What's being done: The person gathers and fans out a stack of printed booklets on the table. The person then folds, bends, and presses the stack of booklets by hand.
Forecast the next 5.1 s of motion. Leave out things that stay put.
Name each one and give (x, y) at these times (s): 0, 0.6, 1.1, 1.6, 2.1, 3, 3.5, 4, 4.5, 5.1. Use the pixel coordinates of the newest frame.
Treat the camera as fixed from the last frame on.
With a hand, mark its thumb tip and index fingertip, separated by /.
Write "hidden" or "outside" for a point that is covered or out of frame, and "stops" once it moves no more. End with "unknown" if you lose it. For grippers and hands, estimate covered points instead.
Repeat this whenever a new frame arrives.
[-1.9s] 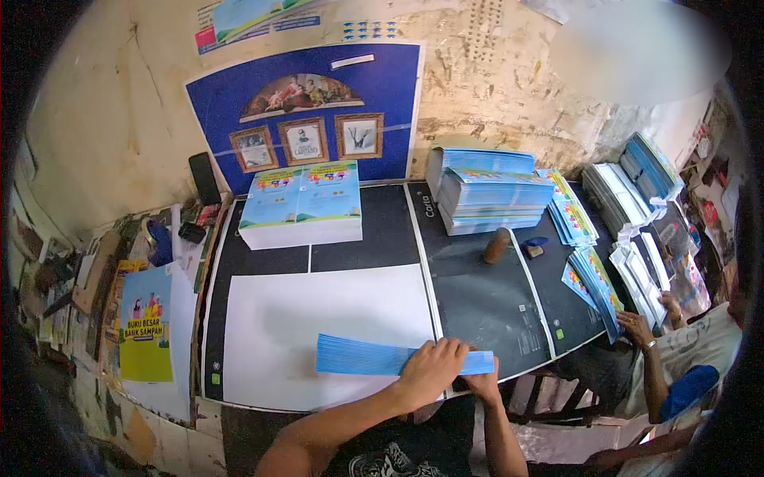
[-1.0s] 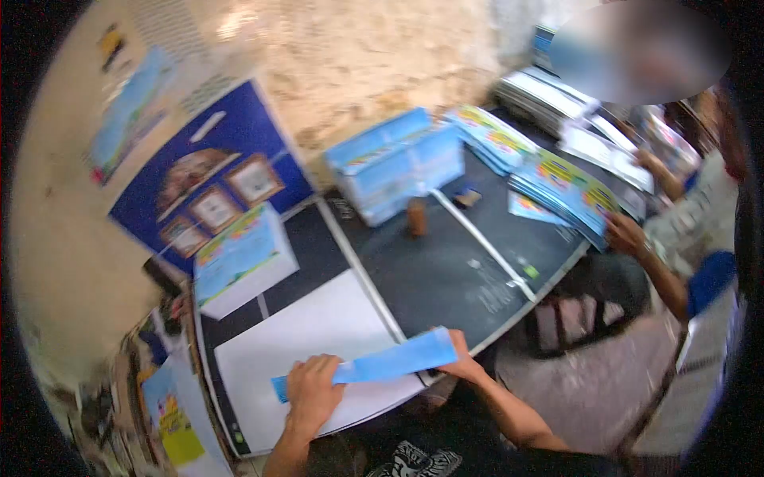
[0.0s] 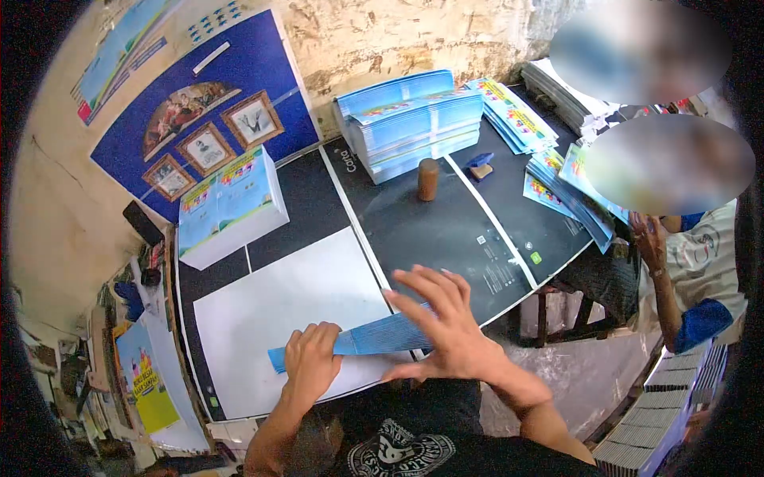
folded stack of blue printed booklets: (362, 340) (350, 334) (355, 332) (359, 340) (368, 330) (397, 321) (420, 258) (453, 56) (406, 77) (390, 77)
left hand: (341, 351)/(337, 337) (335, 345)/(331, 333) (326, 348)/(316, 334) (292, 363)/(284, 351) (311, 358)/(295, 347) (323, 349)/(316, 340) (363, 285)/(364, 275) (350, 266)/(357, 263) stops
right hand: (388, 369)/(389, 290) (355, 346)/(359, 322) (386, 333)/(383, 309) (439, 330)/(433, 308) (427, 321)/(434, 291) (457, 283)/(456, 269) (438, 280)/(429, 279) (442, 95)/(443, 80) (428, 63)/(421, 70) (404, 79)/(406, 88)

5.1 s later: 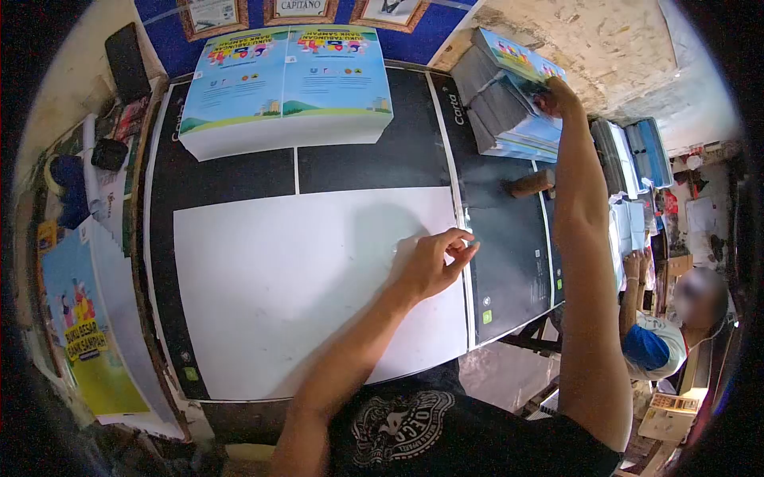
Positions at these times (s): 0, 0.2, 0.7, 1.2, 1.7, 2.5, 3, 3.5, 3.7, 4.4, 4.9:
folded stack of blue printed booklets: (523, 58) (521, 58) (524, 62) (547, 75) (547, 75) hidden hidden hidden hidden hidden hidden
left hand: (475, 251)/(470, 240) (474, 250)/(471, 239) (476, 251)/(472, 241) (475, 252)/(472, 241) (475, 252)/(472, 241) (431, 187)/(415, 194) (370, 116)/(361, 93) (369, 111)/(357, 92) (367, 109)/(358, 91) (400, 122)/(356, 94) (398, 102)/(357, 96)
right hand: (542, 75)/(538, 83) (543, 68)/(539, 87) (483, 19)/(486, 30) (453, 22)/(475, 50) (459, 29)/(460, 35) (484, 205)/(479, 216) (486, 202)/(478, 208) stops

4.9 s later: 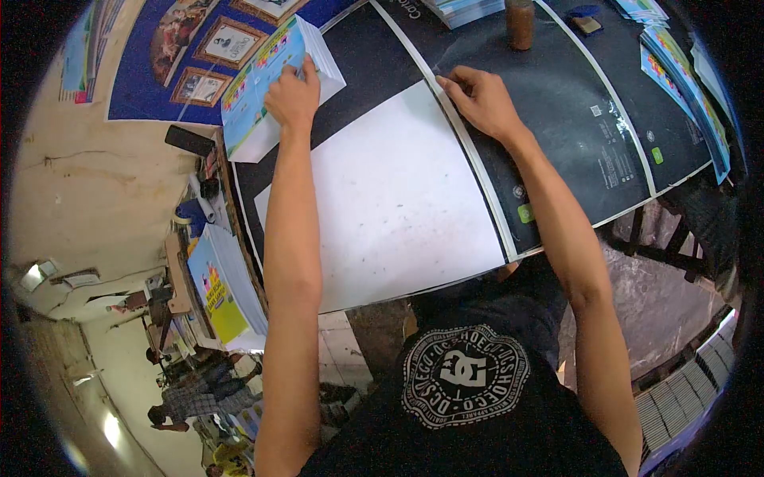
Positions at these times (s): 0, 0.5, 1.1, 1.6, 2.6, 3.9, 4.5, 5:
stack of printed booklet sheets with white backs: (260, 86) (261, 85) (260, 87) (260, 87) (260, 86) (264, 90) (241, 113) (317, 139)
left hand: (310, 58)/(294, 73) (297, 55)/(296, 61) (293, 54)/(295, 65) (299, 55)/(295, 65) (293, 54)/(295, 63) (325, 116)/(297, 93) (182, 180)/(199, 171) (155, 272)/(169, 221)
right hand: (440, 80)/(449, 85) (442, 85)/(449, 88) (440, 84)/(448, 88) (440, 85)/(449, 88) (440, 83)/(451, 89) (454, 87)/(460, 91) (441, 104)/(452, 91) (448, 192)/(432, 180)

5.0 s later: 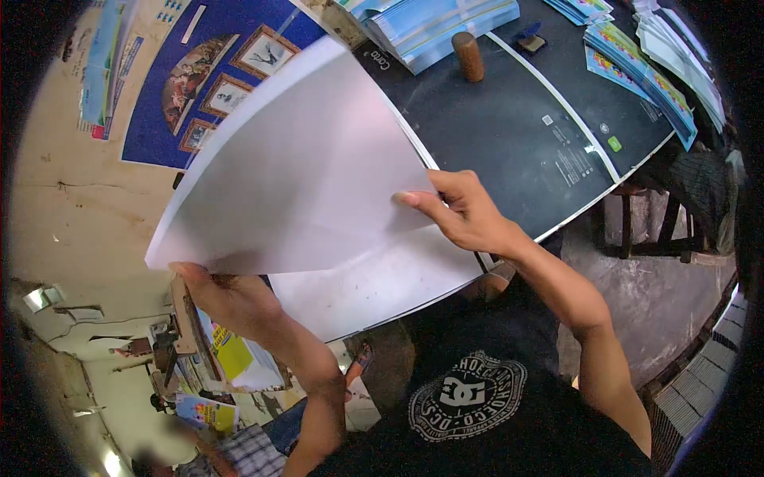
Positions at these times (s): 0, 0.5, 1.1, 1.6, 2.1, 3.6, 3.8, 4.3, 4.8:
stack of printed booklet sheets with white backs: (308, 179) (347, 183) (331, 174) (351, 188) (353, 181) (345, 204) (333, 201) (337, 184) (419, 237)
left hand: (176, 269)/(189, 235) (302, 241)/(292, 222) (315, 234)/(298, 226) (345, 232)/(332, 227) (343, 229)/(329, 226) (414, 240)/(380, 215) (419, 220)/(389, 197) (366, 224)/(348, 200) (418, 238)/(419, 223)
right hand: (403, 199)/(394, 195) (430, 200)/(424, 192) (418, 192)/(413, 171) (428, 202)/(424, 195) (423, 181)/(420, 178) (418, 288)/(415, 183) (418, 296)/(414, 185) (393, 327)/(390, 234) (411, 262)/(405, 207)

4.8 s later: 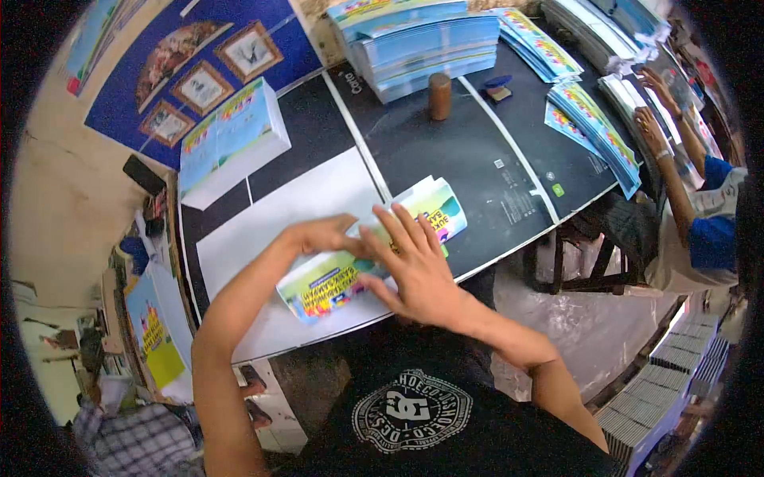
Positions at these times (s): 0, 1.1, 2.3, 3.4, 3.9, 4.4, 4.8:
stack of printed booklet sheets with white backs: (370, 256) (357, 215) (380, 214) (377, 216) (378, 217) (380, 214) (386, 215)
left hand: (367, 259)/(366, 245) (336, 200)/(324, 171) (340, 206)/(337, 192) (345, 213)/(331, 201) (345, 215)/(331, 203) (348, 208)/(337, 200) (345, 206)/(337, 196)
right hand: (365, 279)/(366, 226) (346, 187)/(351, 177) (348, 199)/(364, 183) (362, 206)/(367, 192) stops

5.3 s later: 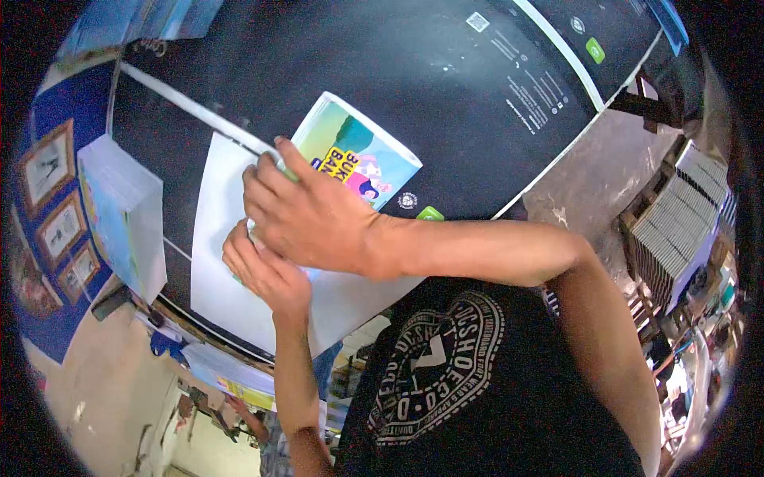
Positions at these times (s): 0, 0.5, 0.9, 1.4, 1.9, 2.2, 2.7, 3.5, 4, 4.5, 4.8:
stack of printed booklet sheets with white backs: (328, 194) (308, 210) (306, 220) (299, 221) (313, 220) (308, 218) (314, 214) (286, 193) (300, 214) (297, 219) (296, 228)
left hand: (259, 237)/(246, 219) (264, 235)/(247, 215) (269, 234)/(245, 222) (257, 237)/(241, 221) (280, 229)/(238, 232) (268, 249)/(216, 253) (272, 227)/(238, 229) (261, 225)/(237, 219) (264, 227)/(238, 222) (249, 233)/(231, 223) (251, 236)/(233, 225)
right hand: (275, 225)/(267, 192) (265, 233)/(269, 207) (262, 248)/(260, 218) outside (254, 344)/(183, 310) (295, 420)/(207, 419) (294, 330)/(200, 283) (330, 410)/(201, 389) (286, 325)/(183, 238) (276, 351)/(187, 284) (308, 445)/(199, 424)

